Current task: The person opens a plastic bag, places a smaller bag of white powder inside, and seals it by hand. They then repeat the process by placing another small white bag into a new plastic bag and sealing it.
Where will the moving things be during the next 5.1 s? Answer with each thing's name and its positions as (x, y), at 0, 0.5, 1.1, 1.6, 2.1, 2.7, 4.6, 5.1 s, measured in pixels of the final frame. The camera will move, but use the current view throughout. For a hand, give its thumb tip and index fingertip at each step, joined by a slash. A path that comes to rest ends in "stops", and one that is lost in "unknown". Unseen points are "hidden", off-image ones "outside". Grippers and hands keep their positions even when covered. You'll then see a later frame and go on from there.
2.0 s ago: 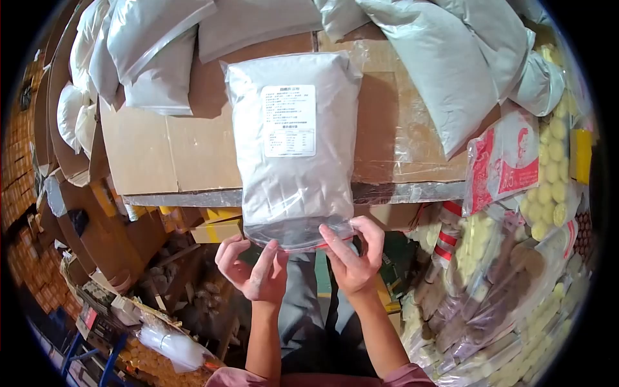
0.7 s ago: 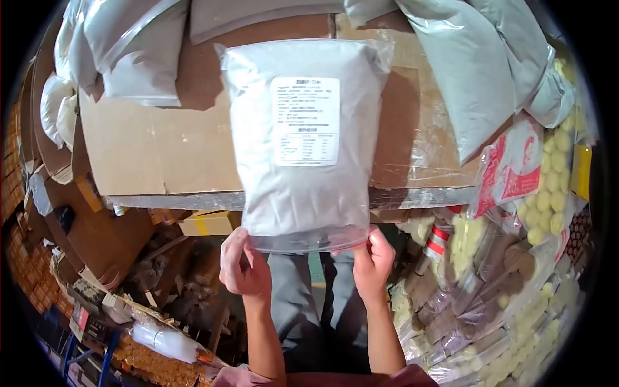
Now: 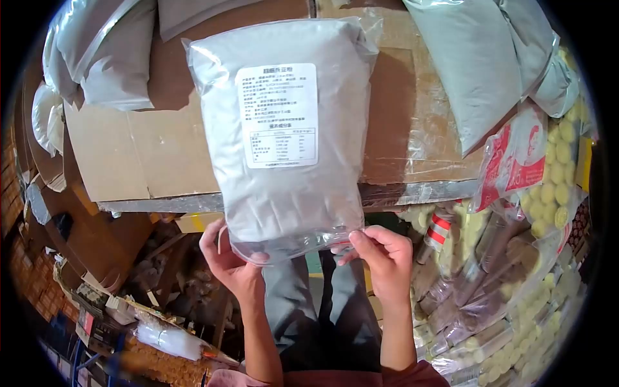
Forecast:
labelled white powder bag in clear zip bag: (285, 137) (288, 136) (277, 136) (272, 133) (283, 135) (293, 130) hidden (70, 22)
left hand: (268, 249)/(220, 222) (331, 266)/(325, 240) (346, 239)/(341, 228) (315, 243)/(311, 234) (285, 239)/(282, 241) (232, 242)/(236, 233) unknown
right hand: (355, 235)/(345, 238) (356, 236)/(352, 233) (357, 233)/(358, 235) (358, 235)/(364, 238) (355, 240)/(351, 243) (356, 230)/(362, 244) unknown

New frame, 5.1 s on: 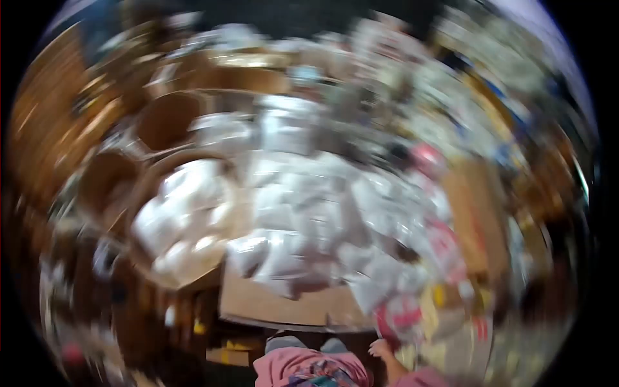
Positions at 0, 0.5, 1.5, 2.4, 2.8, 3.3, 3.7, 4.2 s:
red-printed pack of zip bags: (443, 244) (443, 244) (455, 250) (469, 280) (466, 275) (463, 277) (449, 285) (433, 309)
left hand: (247, 377)/(251, 378) (306, 312)/(305, 308) (314, 372)/(315, 374) (466, 271)/(474, 271) (463, 270)/(469, 270) (461, 267)/(466, 268) (447, 276)/(454, 276) (433, 287)/(439, 294)
right hand: (368, 347)/(368, 349) (421, 347)/(419, 348) (466, 264)/(468, 265) (501, 276)/(500, 273) (499, 272)/(494, 266) (479, 296)/(486, 266) (474, 291)/(477, 276) (479, 294)/(478, 292)

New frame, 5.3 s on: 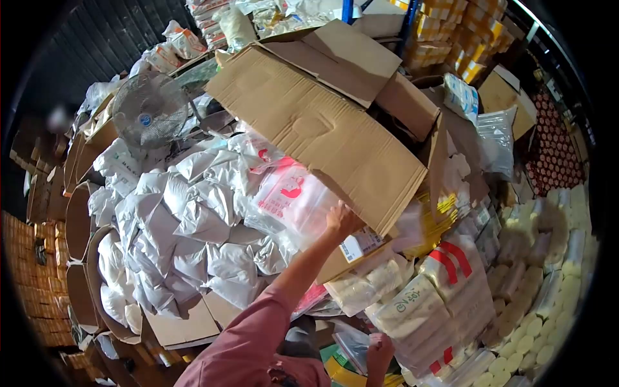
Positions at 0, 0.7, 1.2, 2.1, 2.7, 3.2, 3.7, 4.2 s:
clear zip bag with red strip: (353, 345) (224, 360) (156, 368) (153, 379) (143, 384) outside outside outside
left hand: (356, 218)/(356, 205) (207, 384)/(204, 376) (150, 371)/(150, 369) (154, 380)/(156, 375) outside/(149, 383) outside outside outside
right hand: (375, 341)/(374, 337) (226, 343)/(226, 343) (160, 365)/(162, 361) (161, 375)/(162, 374) (152, 382)/(153, 380) outside outside outside

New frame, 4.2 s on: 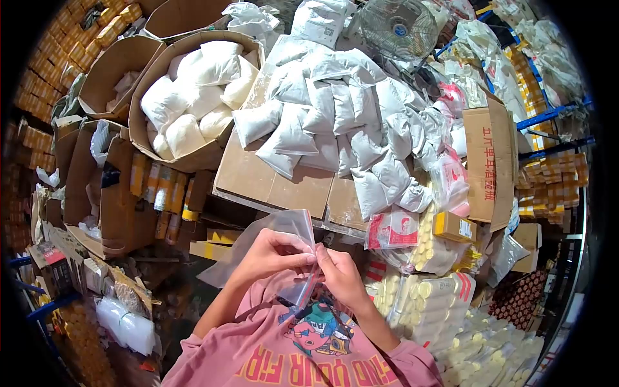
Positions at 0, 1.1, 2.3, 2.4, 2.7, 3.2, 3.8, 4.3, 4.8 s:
clear zip bag with red strip: (269, 252) (265, 247) (260, 257) (261, 257) (263, 259) (258, 258) (285, 244) (304, 260) (210, 263)
left hand: (311, 258)/(312, 255) (303, 243)/(306, 248) (302, 254)/(302, 256) (301, 255)/(301, 256) (299, 257)/(299, 256) (298, 259)/(296, 257) (312, 269)/(317, 240) (312, 272)/(317, 245) (233, 272)/(230, 250)
right hand: (318, 248)/(304, 258) (315, 241)/(299, 256) (306, 249)/(301, 255) (306, 249)/(301, 254) (303, 261)/(303, 259) (302, 268)/(292, 263) (316, 251)/(313, 250) (312, 255)/(311, 254) (227, 262)/(235, 263)

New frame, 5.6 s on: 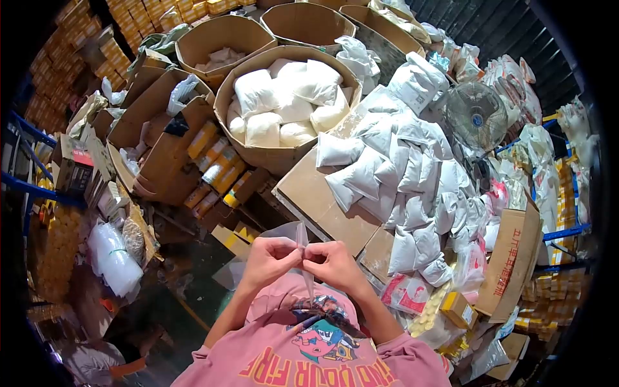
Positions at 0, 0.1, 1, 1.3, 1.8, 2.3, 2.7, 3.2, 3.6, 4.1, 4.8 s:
clear zip bag with red strip: (274, 252) (270, 253) (301, 261) (322, 269) (372, 277) (379, 265) (399, 249) (388, 258) (386, 251) (364, 277) (399, 283)
left hand: (299, 252)/(302, 251) (296, 252)/(300, 252) (330, 266)/(333, 267) (352, 281)/(348, 281) (361, 267)/(347, 265) (359, 250)/(353, 244) (393, 255)/(388, 240) (373, 257)/(376, 246) (374, 255)/(371, 246) (362, 255)/(372, 258) (388, 270)/(392, 271)
right hand: (304, 263)/(305, 259) (301, 264)/(304, 260) (335, 272)/(337, 270) (353, 287)/(355, 284) (394, 284)/(397, 289) (404, 274)/(411, 271) (404, 261)/(408, 266) (394, 271)/(404, 276) (375, 276)/(378, 270) (374, 301)/(377, 298) (403, 300)/(401, 297)

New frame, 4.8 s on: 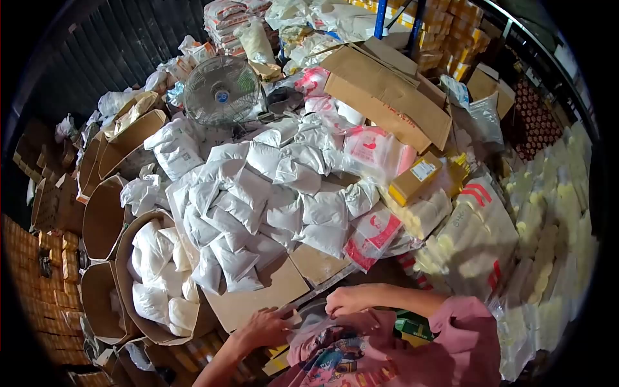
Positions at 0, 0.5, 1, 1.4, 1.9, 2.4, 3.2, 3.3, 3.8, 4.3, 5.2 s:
clear zip bag with red strip: (311, 321) (360, 243) (359, 215) (356, 209) (325, 234) (298, 277) (295, 281) (297, 282) (292, 283) (307, 284) (291, 295)
plain white powder bag: (325, 236) (325, 236) (325, 236) (325, 236) (306, 224) (274, 258) (279, 267) (278, 265) (273, 261) stops
left hand: (288, 336)/(293, 330) (335, 243)/(340, 251) (346, 227)/(348, 225) (346, 225)/(348, 224) (304, 249)/(309, 250) (269, 284)/(277, 286) (263, 279)/(270, 279) (262, 277)/(269, 279) (276, 287)/(274, 285) (273, 279)/(271, 280) (263, 278)/(265, 280)
right hand: (335, 317)/(332, 315) (352, 215)/(353, 214) (339, 191)/(342, 193) (338, 193)/(342, 194) (318, 208)/(318, 209) (304, 254)/(306, 254) (297, 256)/(300, 257) (297, 255)/(300, 256) (305, 271)/(305, 269) (305, 253)/(306, 254) (287, 258)/(292, 262)

